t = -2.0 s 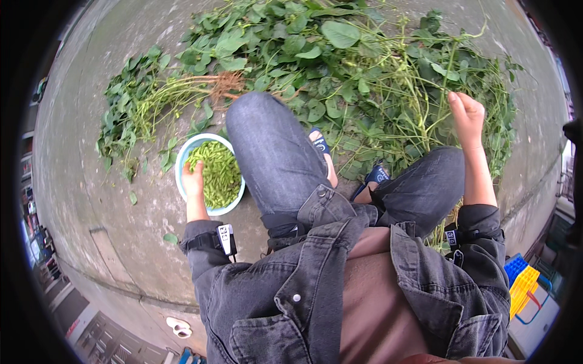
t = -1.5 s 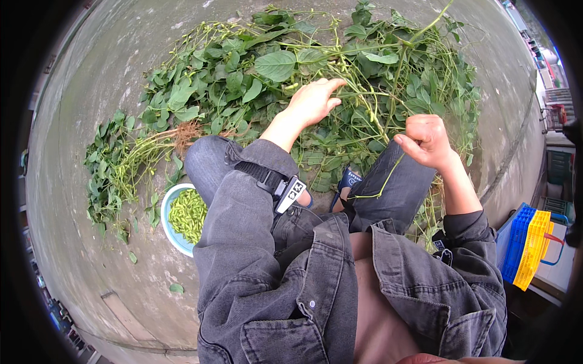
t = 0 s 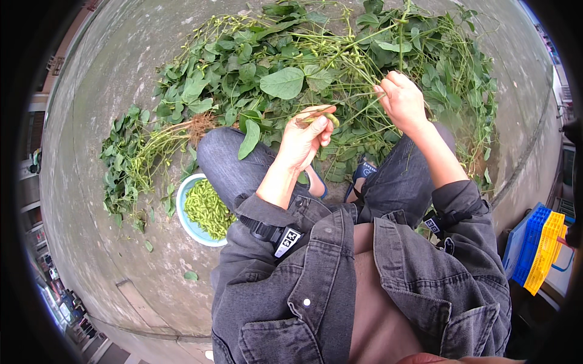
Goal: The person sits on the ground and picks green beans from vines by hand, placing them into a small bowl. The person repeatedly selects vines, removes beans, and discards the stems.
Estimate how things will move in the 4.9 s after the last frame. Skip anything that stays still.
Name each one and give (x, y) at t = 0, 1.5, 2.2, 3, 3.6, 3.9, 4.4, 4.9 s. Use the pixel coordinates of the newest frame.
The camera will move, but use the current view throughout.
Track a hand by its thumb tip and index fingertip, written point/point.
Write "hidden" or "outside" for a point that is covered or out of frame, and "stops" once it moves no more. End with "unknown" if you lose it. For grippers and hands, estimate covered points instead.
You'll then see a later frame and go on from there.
uprooted soybean plant with pods: (363, 68) (359, 57) (360, 63) (354, 74) (356, 85) (367, 91) (362, 89) (376, 73)
small handful of green bean pods: (326, 118) (194, 217) hidden hidden hidden hidden hidden hidden
left hand: (324, 118)/(331, 108) (198, 215)/(190, 212) (338, 51)/(324, 34) (177, 61)/(187, 58) (163, 61)/(159, 57) (307, 97)/(304, 86) (308, 132)/(303, 134) (346, 130)/(342, 130)
right hand: (376, 89)/(386, 92) (376, 94)/(371, 84) (375, 115)/(375, 104) (366, 130)/(369, 131) (361, 145)/(364, 144) (345, 148)/(346, 146) (383, 117)/(382, 119) (416, 94)/(410, 93)

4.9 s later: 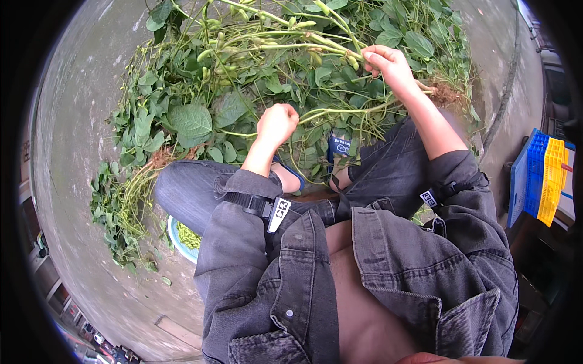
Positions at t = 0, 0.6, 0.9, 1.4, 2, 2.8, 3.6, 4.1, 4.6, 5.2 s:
uprooted soybean plant with pods: (310, 45) (284, 62) (283, 64) (283, 62) (279, 55) (279, 64) (271, 67) (264, 75) (267, 74) (272, 70)
handful of green bean pods: hidden hidden hidden hidden (312, 109) (297, 88) (341, 205) (313, 74) (324, 84) (268, 89)
left hand: (297, 118)/(295, 119) (329, 67)/(328, 70) (336, 83)/(340, 81) (337, 77)/(339, 84) (312, 101)/(318, 101) (292, 81)/(298, 92) (336, 181)/(331, 198) (320, 77)/(321, 73) (337, 81)/(330, 81) (276, 84)/(267, 77)
right hand: (363, 55)/(358, 55) (346, 66)/(348, 60) (346, 71)/(347, 65) (342, 72)/(347, 68) (341, 59)/(350, 58) (333, 71)/(349, 65) (332, 72)/(346, 66) (334, 81)/(345, 72) (334, 75)/(347, 68) (351, 74)/(365, 69)

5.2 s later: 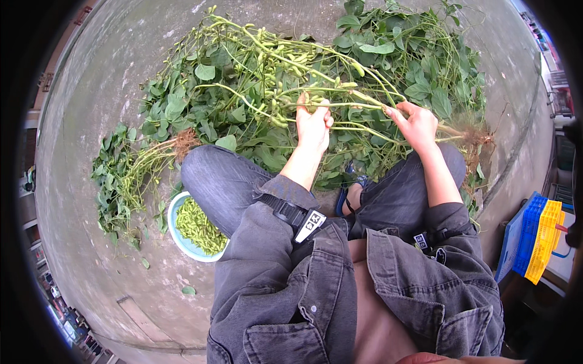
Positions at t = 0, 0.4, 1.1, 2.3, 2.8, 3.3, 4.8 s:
uprooted soybean plant with pods: (323, 89) (320, 90) (323, 89) (339, 91) (328, 86) (330, 80) (336, 84)
handful of green bean pods: (315, 105) (307, 105) hidden (300, 139) (317, 150) (338, 164) (315, 115)
left hand: (324, 102)/(317, 95) (316, 95)/(314, 97) (338, 107)/(336, 114) (304, 143)/(299, 144) (323, 174)/(317, 175) (345, 163)/(352, 161) (328, 113)/(330, 114)
right hand: (387, 110)/(398, 109) (389, 113)/(398, 110) (347, 120)/(345, 104) (361, 98)/(369, 95) (353, 67)/(353, 75) (375, 70)/(367, 68) (343, 99)/(341, 97)

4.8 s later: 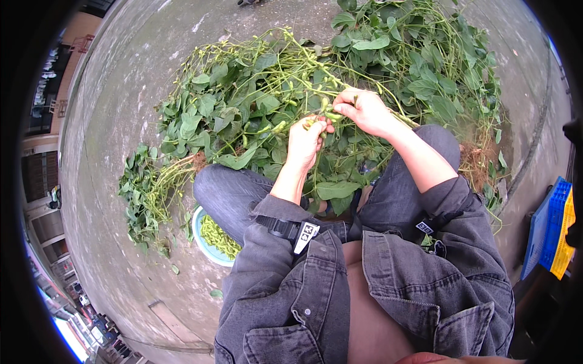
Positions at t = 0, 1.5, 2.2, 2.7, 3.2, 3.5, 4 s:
uprooted soybean plant with pods: (328, 91) (317, 103) (337, 88) (334, 93) (337, 98) (322, 94) (310, 97)
handful of green bean pods: hidden hidden (327, 113) (300, 122) (274, 132) (259, 138) (305, 123)
left hand: (324, 121)/(327, 122) (265, 165)/(254, 147) (343, 125)/(340, 99) (340, 119)/(336, 119) (289, 94)/(289, 106) (254, 114)/(262, 126) (319, 115)/(325, 113)
right hand: (335, 106)/(335, 103) (338, 111)/(341, 108) (354, 115)/(349, 112) (337, 123)/(343, 123) (340, 127)/(347, 127) (348, 104)/(352, 109) (355, 101)/(358, 103)

